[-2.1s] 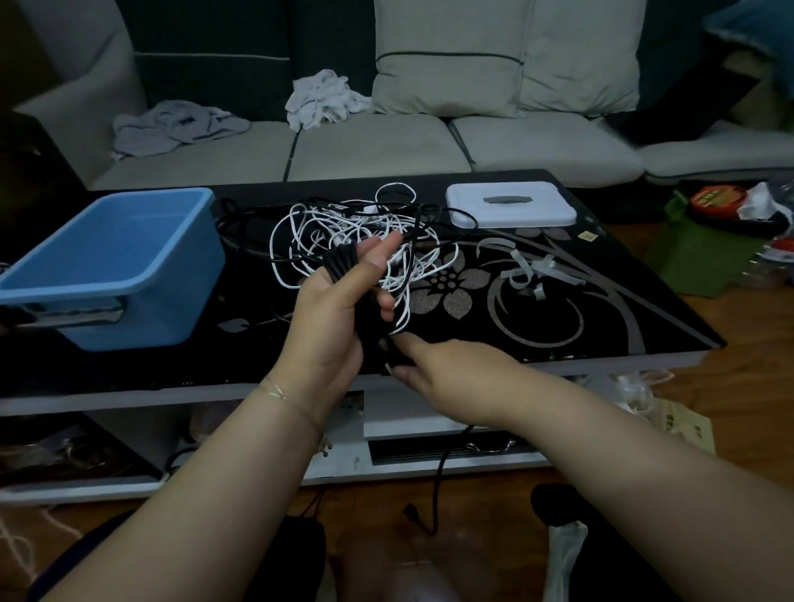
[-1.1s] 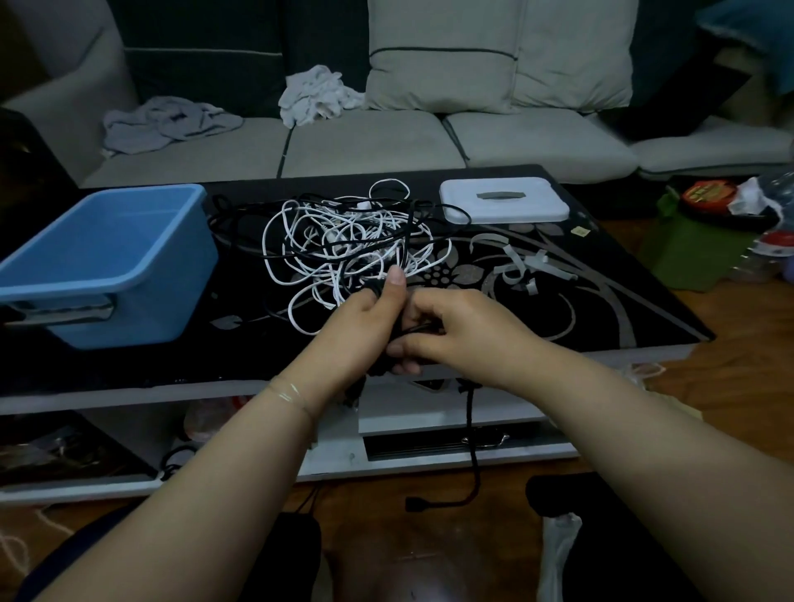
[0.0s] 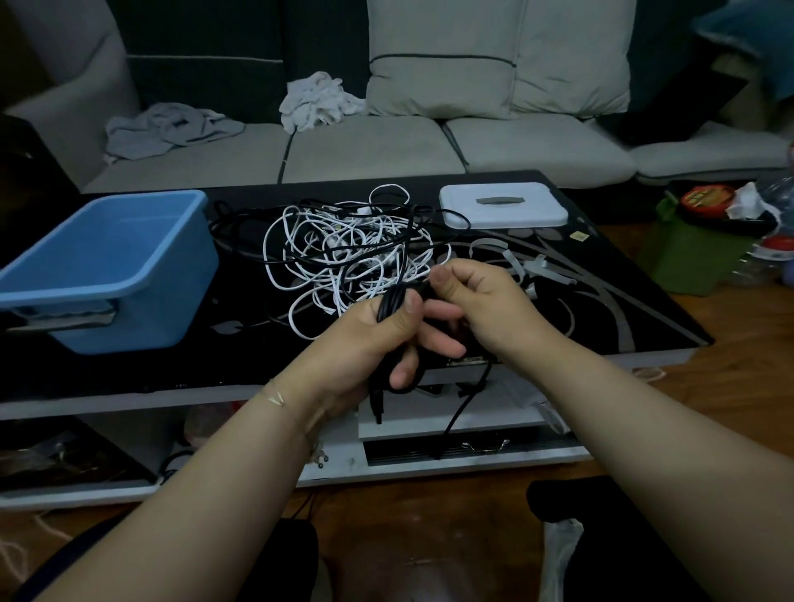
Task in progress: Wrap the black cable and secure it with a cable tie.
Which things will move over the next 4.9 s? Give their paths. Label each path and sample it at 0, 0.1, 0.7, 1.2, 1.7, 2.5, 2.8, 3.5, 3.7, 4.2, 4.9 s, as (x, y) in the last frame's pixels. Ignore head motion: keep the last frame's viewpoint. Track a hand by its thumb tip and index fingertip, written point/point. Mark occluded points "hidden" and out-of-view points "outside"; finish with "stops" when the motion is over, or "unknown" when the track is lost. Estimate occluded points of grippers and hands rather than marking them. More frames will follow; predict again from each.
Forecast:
black cable: (402, 335) (402, 331) (368, 298) (340, 304) (371, 306) (410, 336) (405, 333) (411, 315) (416, 316) (412, 300) (411, 304)
left hand: (422, 290)/(465, 316) (410, 275)/(459, 303) (318, 229)/(383, 238) (367, 266)/(377, 246) (409, 297)/(389, 302) (394, 258)/(398, 320) (398, 253)/(390, 319) (403, 249)/(415, 313) (413, 247)/(426, 290) (394, 234)/(377, 287) (400, 240)/(373, 288)
right hand: (426, 265)/(433, 304) (426, 262)/(430, 298) (395, 327)/(397, 341) (381, 367)/(362, 338) (378, 347)/(391, 350) (420, 272)/(397, 287) (416, 269)/(391, 293) (420, 240)/(422, 287) (425, 232)/(419, 284) (490, 236)/(501, 240) (485, 280)/(497, 273)

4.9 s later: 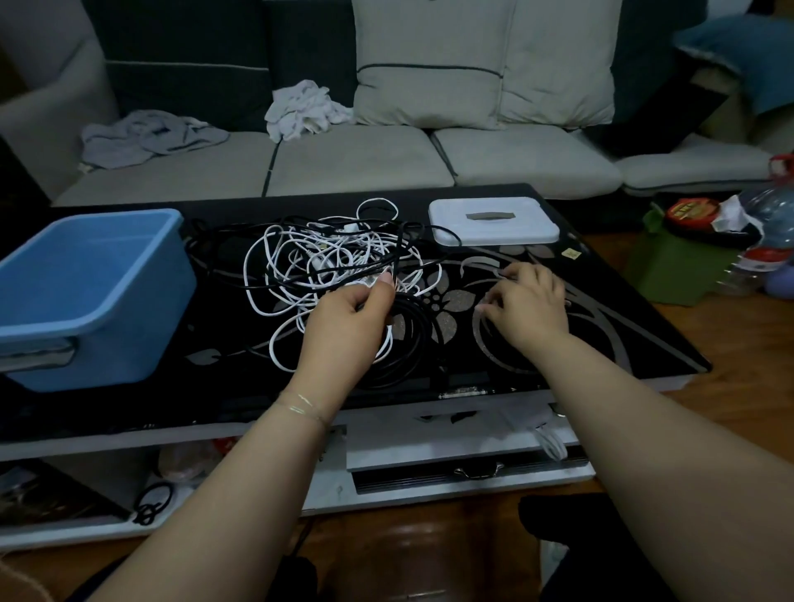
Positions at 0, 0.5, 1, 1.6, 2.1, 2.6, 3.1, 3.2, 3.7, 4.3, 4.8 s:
black cable: (401, 340) (400, 341) (388, 340) (396, 355) (394, 362) (370, 341) (403, 361) (402, 363) (413, 371) (438, 394) (442, 398)
grey cable tie strap: hidden hidden hidden (385, 284) (388, 321) (376, 324) (415, 352) (416, 353) (403, 330) (433, 334) (421, 322)
left hand: (388, 270)/(359, 324) (385, 272)/(364, 325) (368, 273)/(347, 326) (355, 285)/(376, 340) (370, 287)/(381, 340) (337, 274)/(338, 311) (386, 286)/(370, 324) (388, 285)/(382, 325) (396, 288)/(407, 346) (439, 333)/(424, 381) (442, 361)/(436, 386)
right hand: (478, 303)/(490, 295) (492, 301)/(510, 288) (460, 236)/(458, 234) (388, 292)/(382, 285) (378, 311)/(368, 307) (466, 272)/(455, 264) (425, 272)/(416, 279) (401, 341)/(392, 329) (400, 357)/(391, 352) (408, 339)/(402, 350) (405, 332)/(429, 337)

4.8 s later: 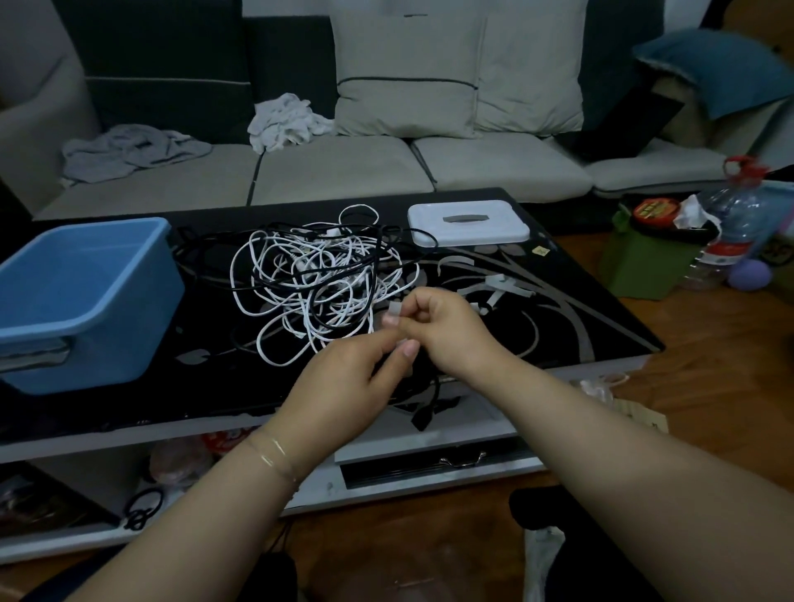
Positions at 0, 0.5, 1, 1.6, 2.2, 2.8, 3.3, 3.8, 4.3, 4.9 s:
black cable: (416, 377) (409, 380) (408, 378) (369, 374) (364, 379) (358, 385) (363, 377) (364, 370) (367, 369) (378, 362)
grey cable tie strap: (395, 310) (385, 324) (385, 319) (368, 343) (363, 345) (354, 352) (357, 322) (347, 313) (353, 315) (363, 314)
left hand: (412, 343)/(409, 366) (400, 356)/(397, 380) (402, 348)/(405, 372) (382, 341)/(397, 344) (374, 360)/(376, 322) (379, 364)/(381, 358) (366, 319)/(357, 350) (351, 299)/(350, 332) (353, 300)/(351, 340) (356, 303)/(376, 299)
right hand: (382, 322)/(402, 324) (374, 331)/(392, 338) (376, 327)/(379, 326) (368, 374)/(379, 319) (369, 363)/(376, 342) (374, 357)/(375, 349) (353, 355)/(381, 311) (357, 338)/(367, 296) (354, 337)/(370, 292) (357, 327)/(374, 283)

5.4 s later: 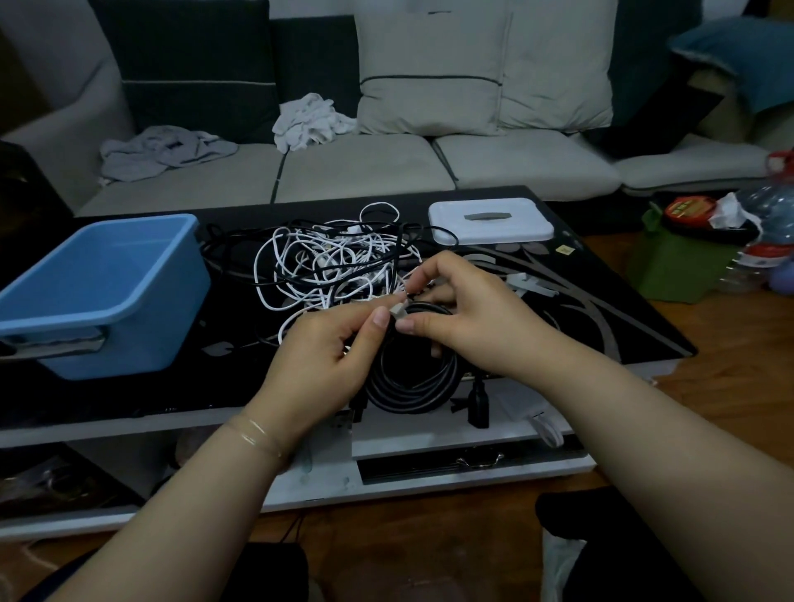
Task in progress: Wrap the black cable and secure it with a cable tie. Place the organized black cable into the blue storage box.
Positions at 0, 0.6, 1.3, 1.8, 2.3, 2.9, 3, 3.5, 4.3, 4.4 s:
black cable: (412, 362) (404, 367) (408, 378) (400, 379) (384, 383) (349, 356) (344, 355) (137, 219) (111, 299) (108, 307)
grey cable tie strap: (398, 310) (390, 327) (400, 337) (393, 337) (374, 338) (343, 314) (337, 314) (92, 198) hidden hidden
left hand: (386, 308)/(409, 292) (389, 305)/(404, 317) (395, 315)/(389, 336) (399, 339)/(401, 316) (390, 345)/(380, 325) (346, 323)/(345, 298) (340, 321)/(339, 301) (108, 198)/(105, 195) (153, 233)/(152, 229) (214, 230)/(217, 227)
right hand: (392, 321)/(409, 292) (382, 331)/(408, 302) (408, 292)/(407, 295) (408, 302)/(407, 304) (385, 299)/(387, 299) (361, 279)/(361, 282) (349, 278)/(350, 283) (343, 278)/(356, 273) (341, 319)/(350, 312) (344, 319)/(347, 316)

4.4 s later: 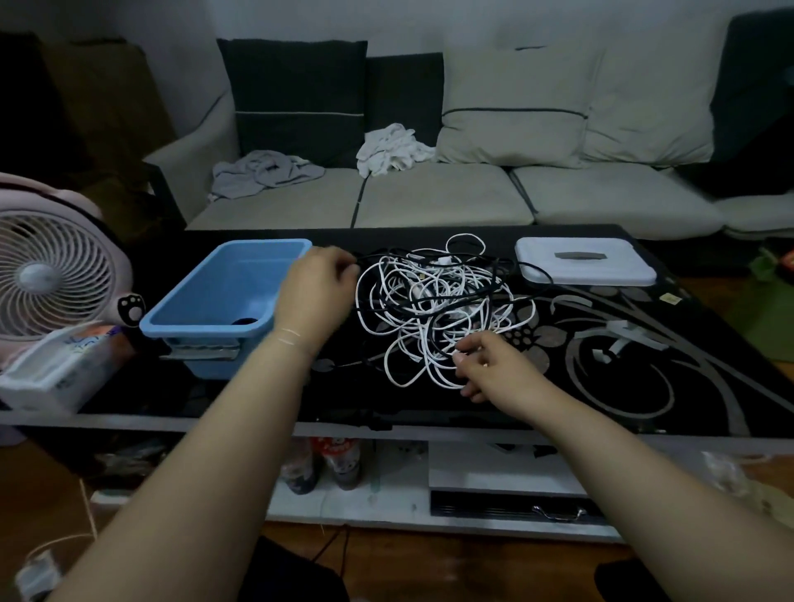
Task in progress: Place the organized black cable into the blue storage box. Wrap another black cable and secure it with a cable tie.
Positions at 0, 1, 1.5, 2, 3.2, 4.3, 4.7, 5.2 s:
black USB cable: (460, 298) (471, 298) (480, 332) (501, 343) (438, 416) (466, 342) (488, 349) (492, 357)
left hand: (346, 263)/(346, 259) (416, 286)/(416, 284) (503, 308)/(515, 305) (454, 303)/(508, 350) (461, 340)/(477, 348) (379, 285)/(410, 289) (396, 284)/(426, 285) (510, 363)/(518, 420)
right hand: (451, 354)/(454, 351) (495, 352)/(496, 353) (542, 297)/(484, 338) (506, 343)/(496, 355) (486, 441)/(481, 474) (497, 386)/(490, 410) (507, 444)/(505, 441) (524, 350)/(511, 299)

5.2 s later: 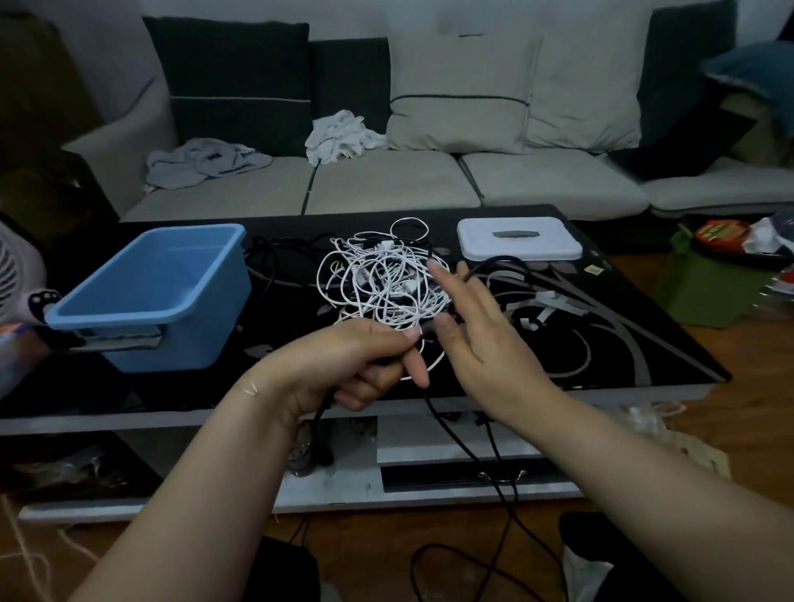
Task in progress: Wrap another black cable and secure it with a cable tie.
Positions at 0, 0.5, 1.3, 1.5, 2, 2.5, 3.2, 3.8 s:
black USB cable: (426, 330) (408, 302) (414, 356) (426, 338) (437, 336) (420, 349) (392, 330) (386, 330)
left hand: (419, 325)/(427, 378) (344, 260)/(339, 290) (385, 281)/(394, 310) (412, 315)/(430, 333) (430, 312)/(418, 357) (401, 300)/(399, 331) (365, 268)/(393, 275) (357, 267)/(397, 267)
right hand: (433, 312)/(422, 265) (432, 324)/(444, 362) (396, 381)/(395, 382) (402, 367)/(400, 366) (417, 349)/(441, 335) (446, 317)/(466, 331) (422, 336)/(428, 364) (435, 373)/(412, 350)

